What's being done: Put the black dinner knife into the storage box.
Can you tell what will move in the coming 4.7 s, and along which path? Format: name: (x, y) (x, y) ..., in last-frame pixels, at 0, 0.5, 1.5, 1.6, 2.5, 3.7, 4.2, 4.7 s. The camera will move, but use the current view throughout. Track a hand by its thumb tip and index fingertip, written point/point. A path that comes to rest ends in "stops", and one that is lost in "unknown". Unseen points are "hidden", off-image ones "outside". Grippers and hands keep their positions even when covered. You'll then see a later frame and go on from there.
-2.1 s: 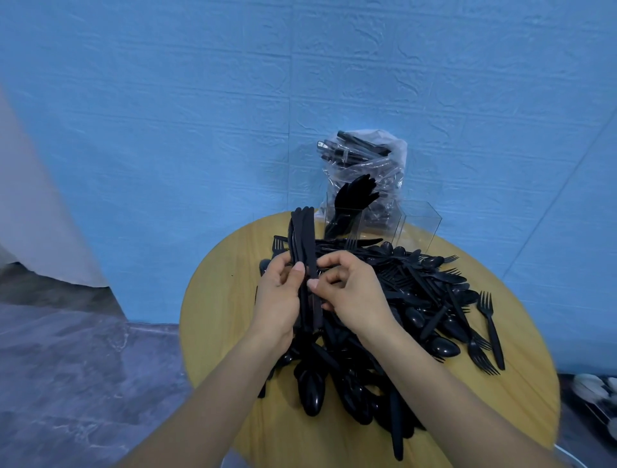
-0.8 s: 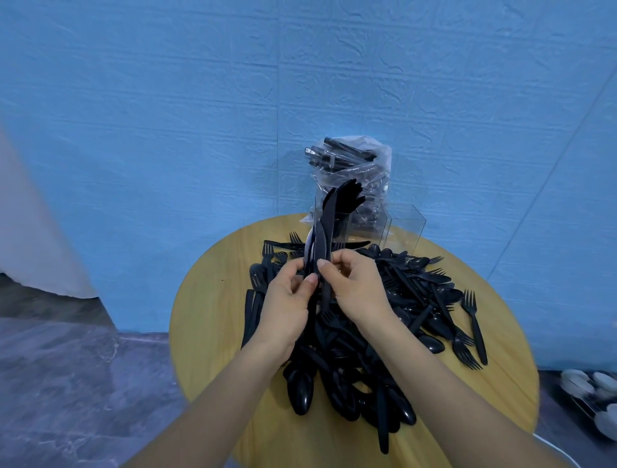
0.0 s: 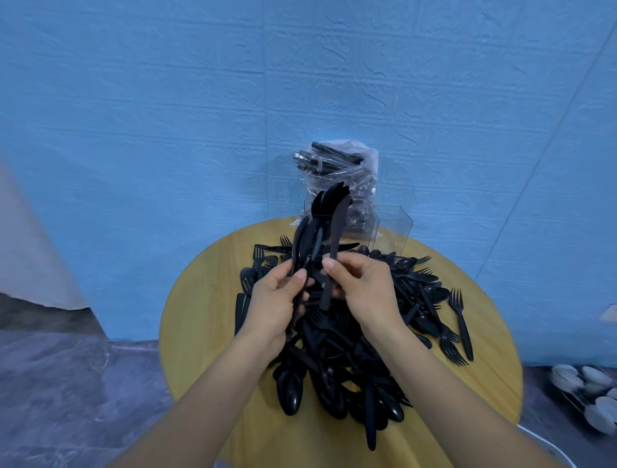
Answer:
bunch of black plastic knives: (305, 265) (313, 264) (310, 271) (311, 272) (298, 280) (269, 276) (266, 255) (292, 226)
left hand: (305, 270)/(314, 259) (312, 267)/(323, 253) (310, 274)/(327, 268) (312, 277)/(328, 271) (299, 284)/(312, 259) (270, 281)/(279, 258) (269, 259)/(272, 238) (294, 226)/(302, 223)
right hand: (325, 258)/(318, 263) (313, 278)/(317, 245) (315, 252)/(326, 246) (314, 255)/(328, 250) (334, 245)/(335, 227) (329, 280)/(333, 283) (345, 229)/(344, 224) (310, 262)/(321, 264)

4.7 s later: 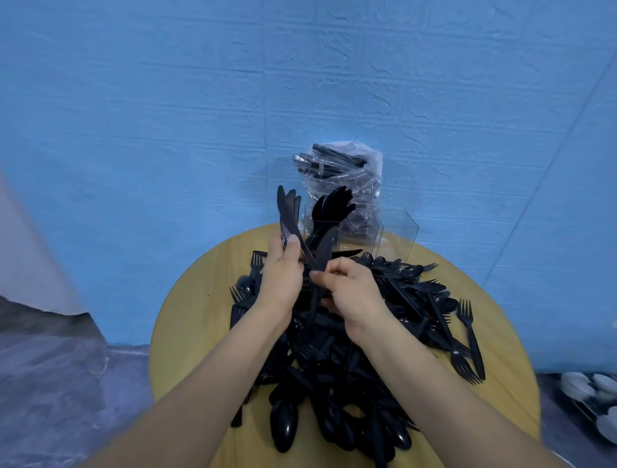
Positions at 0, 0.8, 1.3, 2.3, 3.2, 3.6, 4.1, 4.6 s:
bunch of black plastic knives: (290, 234) (303, 246) (343, 261) (339, 214) (331, 207) (331, 211) (329, 217) (329, 217)
left hand: (293, 235)/(301, 231) (306, 237)/(315, 237) (347, 272)/(351, 254) (338, 225)/(344, 197) (308, 223)/(316, 215) (318, 213)/(317, 212) (319, 239)/(322, 230) (296, 305)/(302, 292)
right hand: (310, 273)/(322, 276) (335, 263)/(347, 277) (339, 254)/(345, 258) (331, 205)/(341, 204) (330, 186)/(343, 191) (330, 178)/(336, 177) (360, 231)/(361, 231) (345, 310)/(358, 296)

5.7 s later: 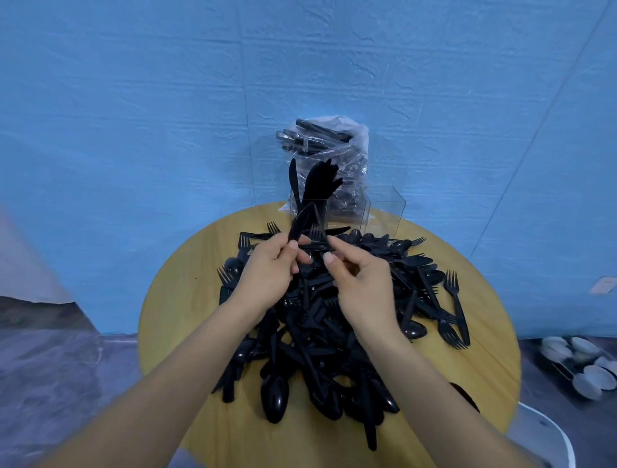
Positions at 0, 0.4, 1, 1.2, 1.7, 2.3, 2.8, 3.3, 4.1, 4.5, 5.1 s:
bunch of black plastic knives: (295, 241) (281, 277) (182, 315) (190, 323) (186, 324) (187, 324) (187, 324) (267, 270) (303, 245) (297, 239) (305, 239)
pair of black plastic knives: hidden hidden (222, 337) (222, 337) (224, 340) (247, 332) (259, 288) (302, 256) (379, 226) (381, 238) (319, 231)
left hand: (291, 239)/(309, 240) (279, 247)/(301, 252) (179, 290)/(204, 288) (186, 299)/(209, 297) (182, 301)/(203, 294) (182, 301)/(205, 297) (183, 301)/(205, 294) (272, 266)/(289, 276) (316, 243)/(318, 251) (309, 235)/(312, 240) (313, 241)/(318, 246)
right hand: (327, 252)/(326, 230) (288, 272)/(279, 248) (257, 305)/(249, 290) (229, 323)/(231, 308) (211, 319)/(228, 305) (244, 310)/(246, 318) (256, 281)/(255, 289) (296, 243)/(297, 251) (372, 228)/(358, 220) (361, 227)/(357, 235) (326, 229)/(304, 241)

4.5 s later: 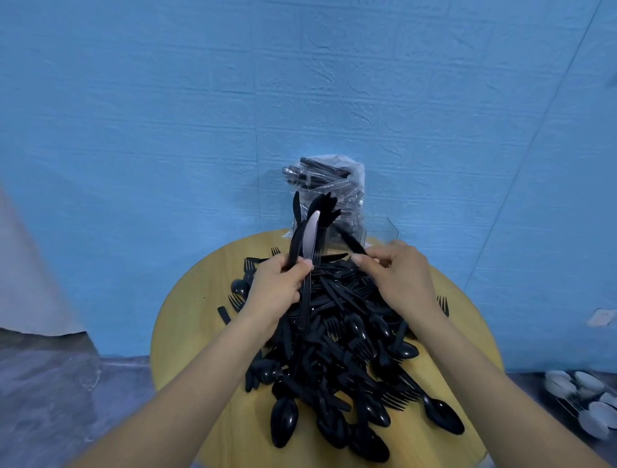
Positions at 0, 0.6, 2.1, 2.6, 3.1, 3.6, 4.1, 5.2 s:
bunch of black plastic knives: (299, 262) (306, 262) (229, 312) (188, 333) (189, 333) (192, 334) (208, 318) (328, 275)
pair of black plastic knives: (371, 262) (318, 255) hidden hidden hidden hidden hidden hidden
pair of black plastic knives: (228, 321) (228, 321) hidden (228, 334) (223, 332) (245, 303) (292, 279) (371, 257)
left hand: (309, 259)/(312, 263) (313, 265)/(317, 269) (230, 306)/(246, 310) (191, 314)/(203, 322) (190, 314)/(203, 320) (193, 313)/(206, 319) (209, 300)/(222, 304) (335, 270)/(348, 257)
right hand: (354, 253)/(351, 260) (324, 254)/(305, 264) (233, 285)/(240, 279) (243, 334)/(242, 326) (249, 330)/(245, 330) (248, 297)/(256, 299) (291, 273)/(301, 279) (364, 250)/(370, 255)

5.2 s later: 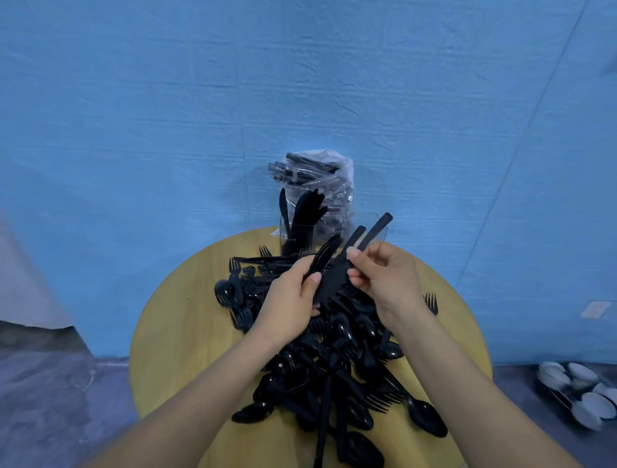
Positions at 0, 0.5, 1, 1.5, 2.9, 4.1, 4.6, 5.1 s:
bunch of black plastic knives: (310, 275) (321, 280) (302, 289) (279, 283) (272, 289) (278, 281) (285, 285) (278, 284)
pair of black plastic knives: (351, 257) (350, 268) (346, 280) (353, 262) hidden hidden hidden hidden
black plastic knife: hidden hidden hidden hidden hidden (357, 237) (347, 262) (322, 259)
left hand: (317, 270)/(330, 256) (327, 278)/(342, 261) (307, 284)/(320, 277) (282, 273)/(297, 269) (271, 275)/(288, 276) (279, 268)/(293, 275) (285, 270)/(300, 277) (278, 266)/(293, 263)
right hand: (347, 249)/(353, 254) (345, 263)/(346, 263) (346, 273)/(353, 278) (346, 258)/(351, 259) (318, 302)/(326, 280) (356, 228)/(360, 230) (350, 248)/(356, 252) (315, 263)/(316, 255)

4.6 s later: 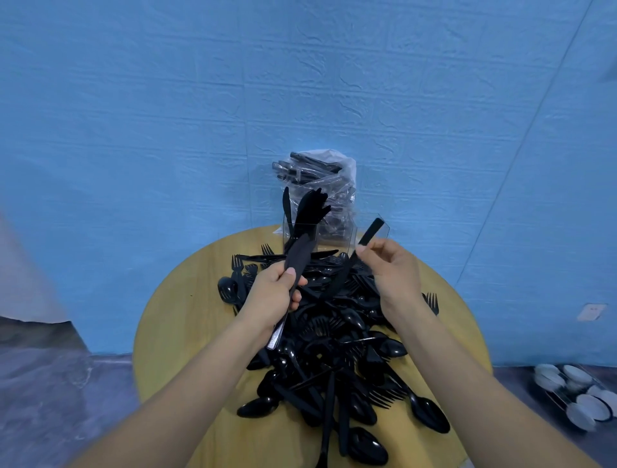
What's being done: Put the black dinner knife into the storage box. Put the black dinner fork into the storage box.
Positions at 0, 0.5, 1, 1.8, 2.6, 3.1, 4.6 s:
bunch of black plastic knives: (289, 282) (282, 282) (289, 274) (298, 212) (318, 192) (301, 210) (308, 219)
black plastic knife: (352, 261) (328, 256) (317, 263) hidden hidden hidden hidden
pile of black plastic cutlery: (328, 336) (328, 336) (328, 336) (328, 336) (328, 336) (328, 336) (324, 314)
left hand: (290, 267)/(304, 275) (282, 263)/(297, 261) (286, 255)/(300, 255) (290, 218)/(301, 223) (283, 223)/(289, 213) (283, 226)/(290, 219) (317, 425)/(309, 358)
right hand: (355, 246)/(361, 251) (321, 260)/(323, 253) (322, 264)/(322, 257) (289, 200)/(299, 204) (327, 165)/(334, 164) (301, 185)/(306, 200) (328, 392)/(328, 351)

